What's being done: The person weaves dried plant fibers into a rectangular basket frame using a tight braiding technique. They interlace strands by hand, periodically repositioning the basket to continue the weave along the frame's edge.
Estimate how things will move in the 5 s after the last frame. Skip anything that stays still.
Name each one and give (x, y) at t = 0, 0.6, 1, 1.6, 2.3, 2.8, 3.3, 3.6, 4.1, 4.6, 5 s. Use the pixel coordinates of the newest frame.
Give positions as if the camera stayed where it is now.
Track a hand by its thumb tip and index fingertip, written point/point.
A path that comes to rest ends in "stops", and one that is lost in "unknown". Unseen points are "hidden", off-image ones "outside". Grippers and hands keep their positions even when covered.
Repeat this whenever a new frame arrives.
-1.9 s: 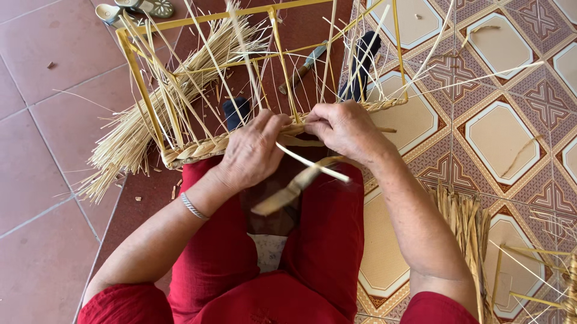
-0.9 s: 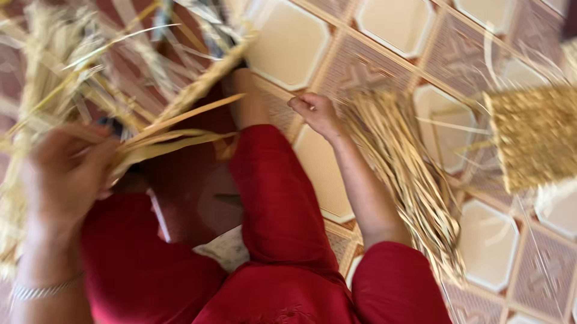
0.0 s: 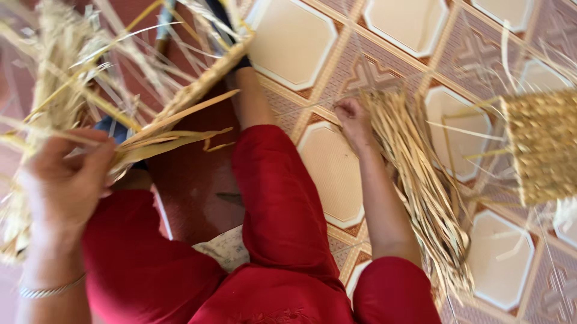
partly woven basket with yellow rectangular frame: (126, 76) (82, 118) (87, 121) (71, 113) (112, 115) (158, 93) (91, 102) (73, 101) (93, 82) (103, 104) (113, 105)
long dried fiber strand: (370, 117) (271, 129) (268, 109) (274, 86) (284, 75) (286, 86) hidden hidden hidden hidden (231, 130)
left hand: (110, 145)/(101, 137) (136, 176)/(130, 181) (134, 160)/(119, 162) (137, 148)/(135, 138) (141, 138)/(127, 125) (205, 144)/(186, 126) (163, 147)/(161, 133) (132, 165)/(119, 142) (20, 230)/(10, 221) outside (25, 175)/(7, 169)
right hand: (334, 108)/(335, 106) (151, 161)/(150, 153) (146, 154)/(144, 148) (200, 149)/(196, 136) (150, 110)/(140, 100) (180, 92)/(186, 92) (175, 143)/(178, 141) (233, 86)/(226, 85) (259, 37)/(254, 29) (264, 85)/(260, 83) (271, 66)/(270, 69)

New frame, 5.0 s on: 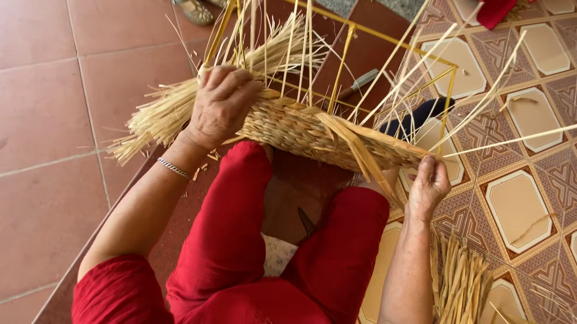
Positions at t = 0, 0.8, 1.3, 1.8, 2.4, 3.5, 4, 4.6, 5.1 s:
partly woven basket with yellow rectangular frame: (325, 99) (328, 99) (335, 94) (335, 96) (336, 91) (334, 106) (336, 99) (312, 84) (314, 85)
long dried fiber strand: (379, 176) (388, 186) (393, 195) (391, 195) (392, 192) (390, 195) (392, 201) (403, 206) (415, 210)
left hand: (252, 96)/(254, 86) (274, 102)/(275, 78) (273, 137)/(294, 96) (276, 134)/(290, 113) (253, 124)/(251, 68) (232, 99)/(228, 83) (230, 89)/(227, 82) (302, 118)/(311, 110) (337, 112)/(338, 109)
right hand: (428, 158)/(422, 158) (328, 172)/(333, 162) (297, 135)/(300, 98) (297, 139)/(298, 119) (302, 132)/(304, 103) (270, 116)/(274, 94) (273, 109)/(272, 96) (317, 144)/(350, 135) (329, 145)/(341, 143)

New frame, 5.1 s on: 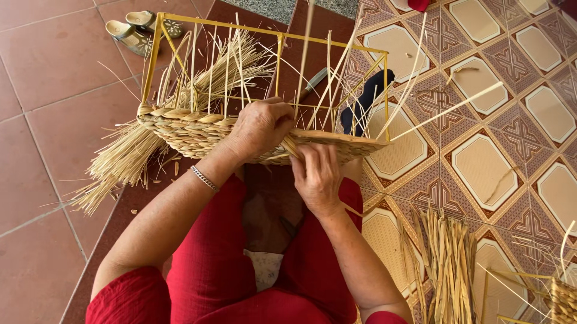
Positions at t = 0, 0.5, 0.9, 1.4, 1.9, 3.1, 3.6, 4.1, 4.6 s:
partly woven basket with yellow rectangular frame: (266, 99) (264, 102) (264, 101) (262, 99) (260, 102) (253, 100) stops
long dried fiber strand: (382, 196) (393, 198) (427, 141) (356, 179) (348, 166) (351, 150) (316, 139) (310, 151) (318, 152)
left hand: (292, 120)/(293, 117) (275, 143)/(292, 118) (286, 152)/(291, 127) (284, 128)/(284, 123) (287, 121)/(280, 100) (298, 156)/(296, 139) (290, 145)/(293, 140) (297, 121)/(289, 119) (295, 113)/(296, 111)
right hand: (293, 152)/(303, 148) (308, 146)/(312, 138) (312, 120)/(322, 120) (310, 134)/(321, 134) (302, 140)/(316, 148) (316, 141)/(322, 140) (311, 137)/(327, 132) (314, 148)/(322, 151) (319, 161)/(333, 153)

